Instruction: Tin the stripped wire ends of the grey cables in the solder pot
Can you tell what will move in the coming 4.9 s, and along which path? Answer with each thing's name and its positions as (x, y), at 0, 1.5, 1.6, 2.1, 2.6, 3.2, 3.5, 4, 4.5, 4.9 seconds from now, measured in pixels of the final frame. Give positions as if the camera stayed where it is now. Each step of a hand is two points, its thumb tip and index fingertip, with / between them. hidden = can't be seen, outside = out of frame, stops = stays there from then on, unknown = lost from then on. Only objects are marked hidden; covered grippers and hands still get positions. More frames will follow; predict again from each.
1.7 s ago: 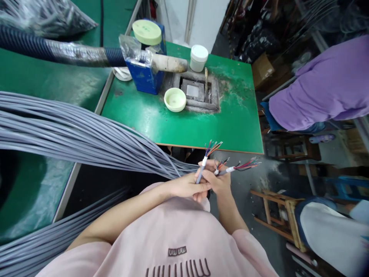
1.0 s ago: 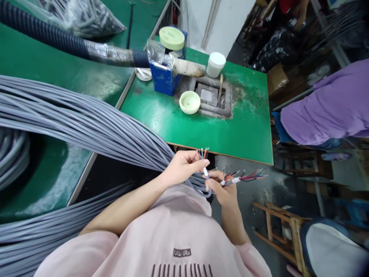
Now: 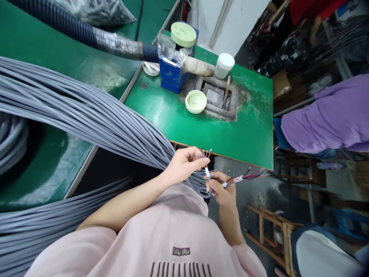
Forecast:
grey cable with stripped wires: (208, 175) (211, 174) (211, 173) (217, 175) (213, 169) (212, 163) (212, 155) (216, 104) (209, 102) (231, 104)
left hand: (210, 160)/(200, 163) (212, 157)/(206, 160) (211, 156)/(206, 159) (213, 160)/(207, 163) (203, 155)/(199, 158) (205, 159)/(201, 165) (200, 149)/(198, 155) (185, 132)/(184, 131) (184, 135)/(185, 134) (185, 135)/(186, 134)
right hand: (209, 180)/(204, 179) (211, 178)/(207, 177) (211, 178)/(207, 177) (219, 168)/(209, 158) (228, 176)/(226, 176) (205, 162)/(201, 164) (204, 149)/(205, 152) (201, 96)/(203, 101) (197, 98)/(198, 104) (222, 90)/(224, 94)

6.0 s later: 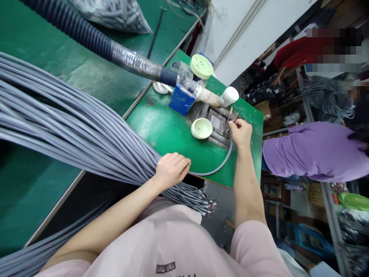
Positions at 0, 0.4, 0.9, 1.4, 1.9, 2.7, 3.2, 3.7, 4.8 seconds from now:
bundle of grey cables: (101, 141) (101, 141) (101, 141) (121, 152) (121, 153) (129, 158) (142, 167) (122, 177) (122, 177)
grey cable with stripped wires: (232, 137) (252, 186) (246, 224) (221, 213) hidden hidden hidden hidden hidden
grey cable with stripped wires: hidden hidden hidden hidden hidden (230, 202) (249, 224) (220, 206) (208, 200)
left hand: (189, 164)/(189, 162) (190, 164)/(190, 164) (205, 198)/(205, 195) (194, 206)/(196, 198) (196, 204)/(190, 188) (203, 202)/(201, 198) (209, 221)/(206, 217) (211, 222)/(218, 203) (218, 203)/(218, 202)
right hand: (230, 123)/(232, 128) (256, 177)/(253, 175) (255, 219)/(248, 214) (225, 206)/(219, 205) (206, 209)/(202, 214) (205, 222)/(200, 225) (239, 222)/(232, 208) (207, 208)/(203, 215) (206, 208)/(193, 206)

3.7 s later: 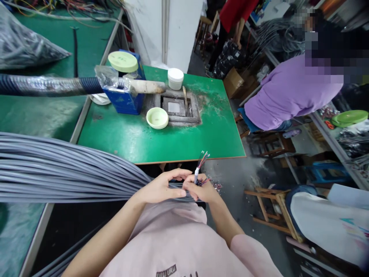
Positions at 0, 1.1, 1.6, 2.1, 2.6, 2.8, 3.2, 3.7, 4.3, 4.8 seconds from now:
grey cable with stripped wires: (196, 177) (176, 176) (174, 178) (169, 181) (176, 178) stops
left hand: (186, 193)/(193, 175) (177, 173)/(181, 172) (175, 174)/(180, 177) (172, 175)/(174, 179) (175, 169)/(178, 171) (177, 166)/(179, 168) (173, 162)/(171, 167) (173, 163)/(170, 167) (167, 160)/(169, 164) (166, 160)/(168, 163)
right hand: (182, 183)/(184, 192) (179, 183)/(172, 188) (189, 175)/(178, 180) (176, 186)/(173, 191) (174, 189)/(172, 188) (178, 184)/(172, 184) stops

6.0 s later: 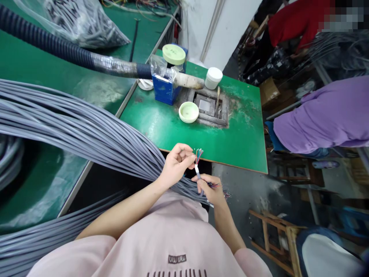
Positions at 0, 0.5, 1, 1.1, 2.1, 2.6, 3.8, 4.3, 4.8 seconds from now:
grey cable with stripped wires: (198, 173) (196, 173) (199, 171) (202, 169) (214, 175) (210, 171) (207, 116) (207, 113) (222, 115)
left hand: (198, 156)/(191, 152) (198, 156)/(194, 155) (196, 154)/(194, 154) (196, 154)/(194, 155) (204, 174)/(207, 174) (200, 166)/(202, 166) (178, 137)/(178, 138) stops
right hand: (198, 180)/(190, 180) (196, 179)/(189, 181) (203, 180)/(198, 177) (219, 182)/(221, 172) (209, 170)/(200, 170) (205, 167)/(202, 167) (190, 109)/(192, 112) (194, 104)/(194, 107) (212, 103)/(211, 104)

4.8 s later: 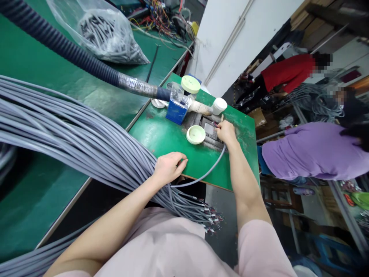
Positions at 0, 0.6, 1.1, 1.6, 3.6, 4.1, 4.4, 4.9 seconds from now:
bundle of grey cables: (104, 149) (104, 149) (104, 149) (104, 149) (102, 148) (142, 171) (147, 176) (137, 175)
grey cable with stripped wires: (225, 140) (222, 140) (227, 142) (242, 202) hidden hidden hidden hidden
left hand: (186, 160)/(185, 160) (186, 160)/(186, 160) (186, 160)/(185, 159) (191, 168)/(190, 169) (164, 217)/(164, 206) (173, 210)/(172, 210) (182, 207)/(182, 211) (171, 222)/(164, 222)
right hand: (217, 128)/(216, 129) (215, 130)/(214, 130) (220, 130)/(220, 135) (245, 191)/(240, 193) (176, 200)/(177, 208) (213, 237)/(208, 245) (202, 227)/(190, 234) (218, 254)/(211, 253)

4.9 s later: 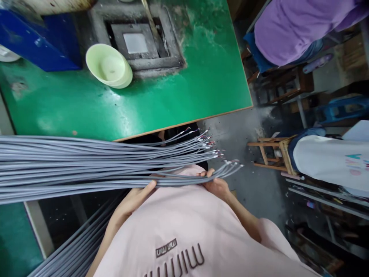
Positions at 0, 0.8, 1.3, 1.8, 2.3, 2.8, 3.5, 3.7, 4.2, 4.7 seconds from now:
bundle of grey cables: (98, 164) outside stops
grey cable with stripped wires: hidden (168, 96) (168, 106) (166, 108) (156, 113) (143, 122) (147, 141) stops
small bunch of grey cables: (216, 175) (188, 128) (187, 130) (186, 133) (185, 138) (193, 143) (200, 137) (202, 138) stops
left hand: (158, 181)/(157, 181) (180, 171)/(186, 150) (173, 160)/(183, 166) (170, 162)/(179, 168) (162, 153)/(175, 148) (149, 148)/(160, 139) (96, 131)/(124, 124) (105, 130)/(127, 122) (104, 135)/(125, 122) (90, 126)/(113, 120)
right hand: (214, 178)/(211, 178) (166, 173)/(177, 176) (166, 172)/(175, 181) (166, 174)/(175, 185) (166, 179)/(168, 183) (169, 182)/(170, 182) (174, 176)/(176, 176) (175, 176)/(177, 178) stops

